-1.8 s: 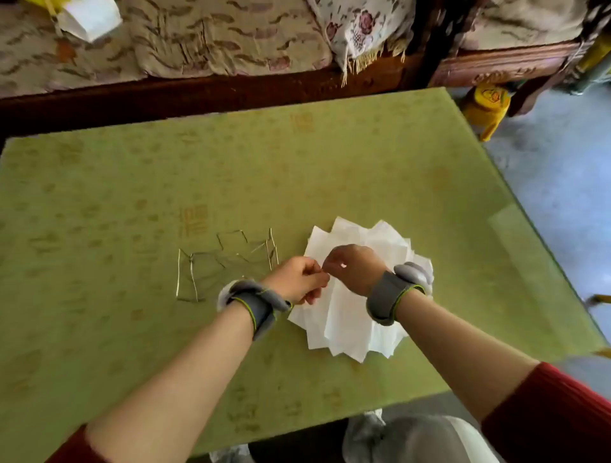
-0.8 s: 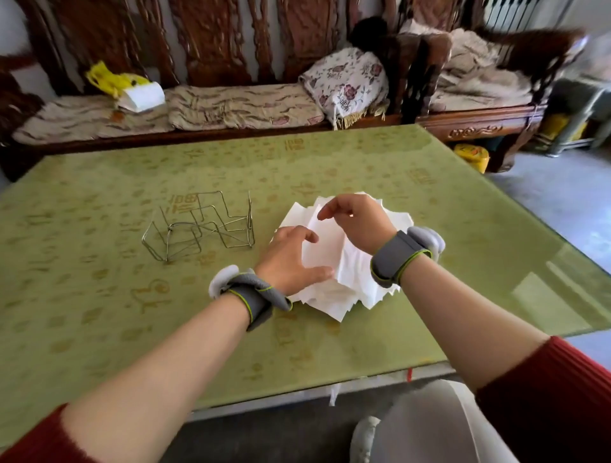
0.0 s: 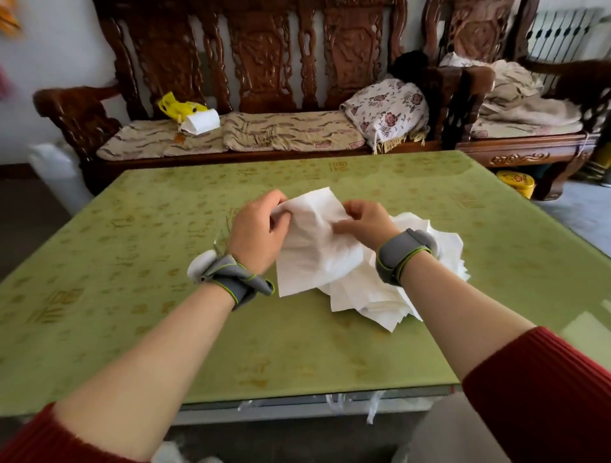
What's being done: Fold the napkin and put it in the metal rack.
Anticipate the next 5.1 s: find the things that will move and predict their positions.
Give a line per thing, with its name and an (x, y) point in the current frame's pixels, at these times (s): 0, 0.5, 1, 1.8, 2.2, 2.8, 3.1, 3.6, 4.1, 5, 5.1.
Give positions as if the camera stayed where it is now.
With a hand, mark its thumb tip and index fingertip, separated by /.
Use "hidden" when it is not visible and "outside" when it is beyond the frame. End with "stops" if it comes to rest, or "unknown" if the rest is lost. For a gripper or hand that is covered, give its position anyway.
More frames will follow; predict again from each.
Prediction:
white paper napkin: (313, 241) (274, 311) (273, 302) (225, 285) (224, 292) stops
white paper napkin: hidden hidden hidden hidden hidden (384, 277) (378, 262) (305, 254) (284, 319) (263, 324) (267, 324)
left hand: (287, 214)/(286, 219) (247, 326)/(255, 326) (240, 300)/(239, 270) (252, 299)/(238, 272) (324, 267)/(325, 254) (373, 251)/(379, 250) (361, 234)/(363, 227) (281, 257)/(259, 252) (251, 297)/(240, 287) (277, 307)/(278, 300) (273, 306)/(274, 303)
right hand: (334, 230)/(332, 219) (318, 317)/(302, 316) (309, 296)/(314, 278) (259, 290)/(251, 276) (350, 259)/(327, 241) (377, 256)/(387, 236) (391, 247)/(378, 232) (328, 238)/(314, 229) (307, 313)/(326, 275) (314, 290)/(291, 280) (310, 283)/(287, 273)

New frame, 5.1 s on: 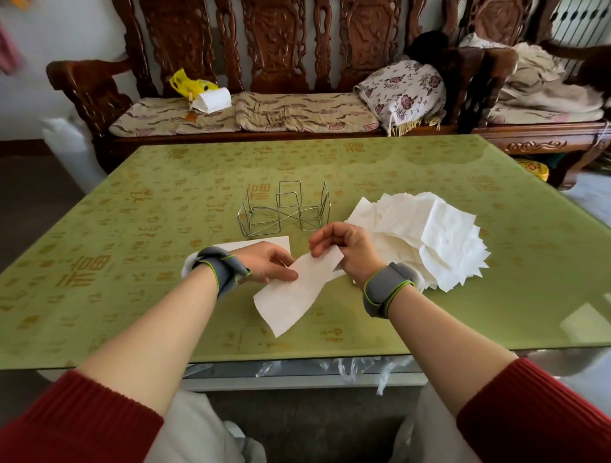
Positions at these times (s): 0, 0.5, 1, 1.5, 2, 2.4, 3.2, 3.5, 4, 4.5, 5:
white paper napkin: (296, 289) (265, 246) (251, 251) (265, 250) (250, 261) stops
white paper napkin: hidden hidden hidden hidden (418, 230) (428, 230) (315, 244) (282, 286) (245, 241) (247, 242) (246, 254)
left hand: (298, 275)/(297, 273) (247, 249)/(249, 242) (220, 271)/(226, 266) (238, 259)/(253, 258) (407, 236)/(414, 225) (407, 224)/(416, 220) (273, 237)/(280, 230) (235, 249)/(249, 264) (207, 230)/(211, 227) (209, 253)/(215, 252) (212, 263)/(217, 262)
right hand: (334, 254)/(313, 243) (286, 235)/(280, 232) (286, 256)/(275, 253) (303, 259)/(282, 257) (426, 243)/(424, 212) (433, 229)/(433, 209) (342, 230)/(340, 227) (312, 263)/(309, 264) (285, 231)/(278, 228) (292, 252)/(276, 248) (296, 265)/(278, 261)

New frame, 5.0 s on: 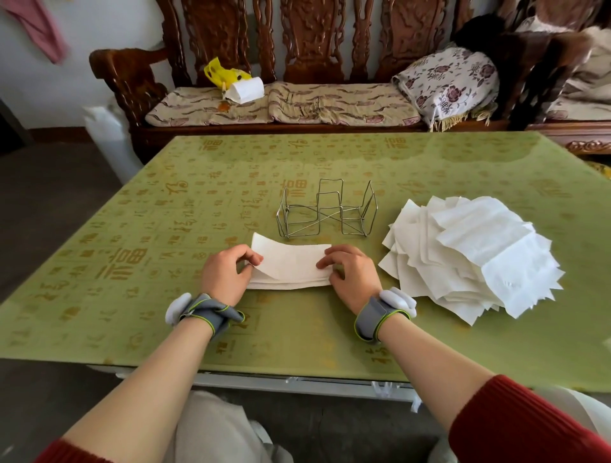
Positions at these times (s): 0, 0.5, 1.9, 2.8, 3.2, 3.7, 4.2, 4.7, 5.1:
white paper napkin: (290, 261) (303, 267) (283, 270) (283, 270) (283, 270) hidden hidden hidden hidden
white paper napkin: (498, 250) (498, 250) (403, 257) (293, 235) (288, 284) (294, 267) (294, 269) (305, 267) (313, 241)
left hand: (250, 264)/(256, 265) (276, 272)/(283, 268) (379, 232)/(384, 227) (253, 234)/(255, 232) (257, 286)/(257, 284) (287, 285)/(288, 275) (292, 289)/(291, 269) (289, 266)/(288, 261) (292, 253)/(281, 235)
right hand: (338, 272)/(318, 266) (333, 278)/(323, 261) (445, 250)/(446, 223) (330, 230)/(320, 225) (321, 286)/(309, 274) (315, 284)/(305, 265) (317, 274)/(309, 269) (319, 270)/(315, 259) (347, 243)/(348, 217)

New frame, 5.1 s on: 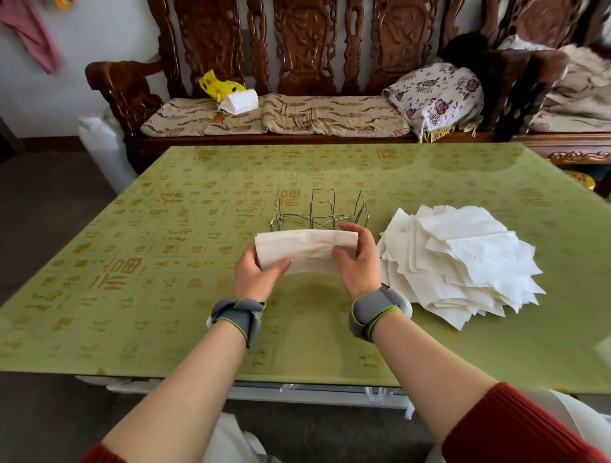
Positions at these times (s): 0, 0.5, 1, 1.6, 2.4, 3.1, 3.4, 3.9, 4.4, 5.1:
white paper napkin: (305, 249) (315, 265) (318, 224) (321, 188) (320, 199) (321, 204) stops
white paper napkin: hidden hidden hidden hidden hidden hidden (540, 230) (540, 230) (540, 230) (498, 240)
left hand: (285, 261)/(275, 244) (292, 276)/(277, 251) (281, 231)/(275, 215) (286, 191)/(287, 176) (288, 201)/(287, 169) (404, 239)/(413, 231) (440, 251)/(465, 236) (456, 233)/(452, 231) (411, 226)/(412, 223) (450, 244)/(456, 237)
right hand: (339, 251)/(340, 226) (353, 275)/(348, 237) (361, 231)/(353, 208) (357, 192)/(352, 175) (349, 196)/(352, 163) (431, 240)/(417, 216) (505, 275)/(485, 238) (484, 259)/(476, 243) (475, 241)/(491, 217) (472, 258)/(460, 229)

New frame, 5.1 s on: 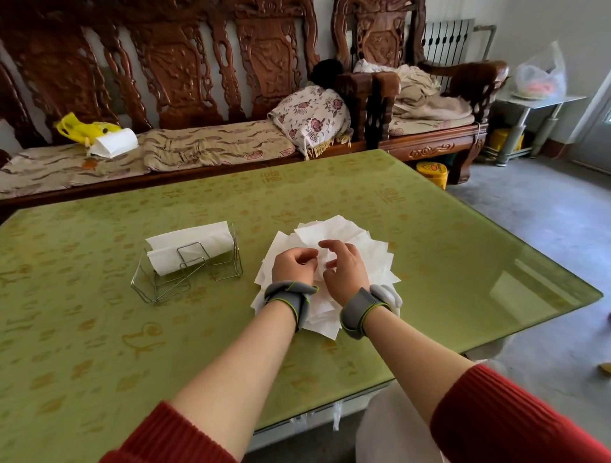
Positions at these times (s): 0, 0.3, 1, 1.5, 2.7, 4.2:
white paper napkin: (323, 258) (331, 254) (263, 302) (170, 329) (155, 362) (155, 362)
white paper napkin: hidden hidden hidden hidden (308, 271) (268, 307)
left hand: (313, 260)/(318, 252) (330, 259)/(324, 248) (238, 284)/(238, 274) (172, 307)/(173, 302) (289, 285)/(299, 266) (244, 311)/(243, 295)
right hand: (334, 268)/(320, 244) (336, 272)/(325, 242) (298, 277)/(298, 246) (242, 287)/(238, 285) (324, 280)/(316, 245) (303, 286)/(289, 272)

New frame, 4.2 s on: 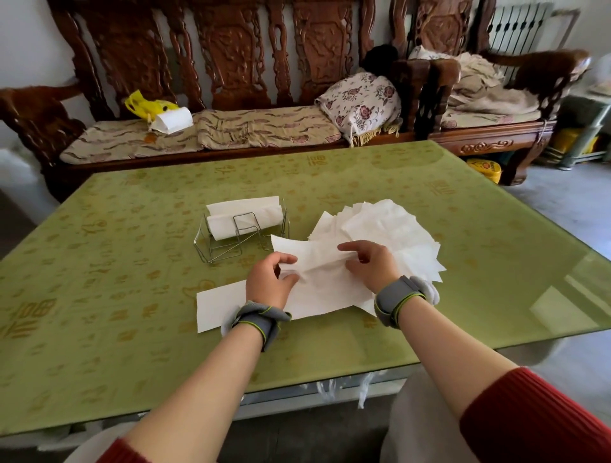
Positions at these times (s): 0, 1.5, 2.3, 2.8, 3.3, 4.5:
white paper napkin: (320, 275) (239, 295) (241, 296) (241, 296) (241, 296) hidden
white paper napkin: hidden hidden (370, 253) (304, 289) (263, 322) (251, 295)
left hand: (294, 278)/(295, 262) (205, 286)/(210, 284) (363, 261)/(367, 253) (280, 236)/(295, 258) (258, 309)/(241, 285) (216, 287)/(215, 287)
right hand: (351, 262)/(338, 248) (275, 275)/(271, 261) (380, 252)/(376, 231) (307, 287)/(300, 283) (268, 321)/(254, 293) (277, 276)/(277, 259)

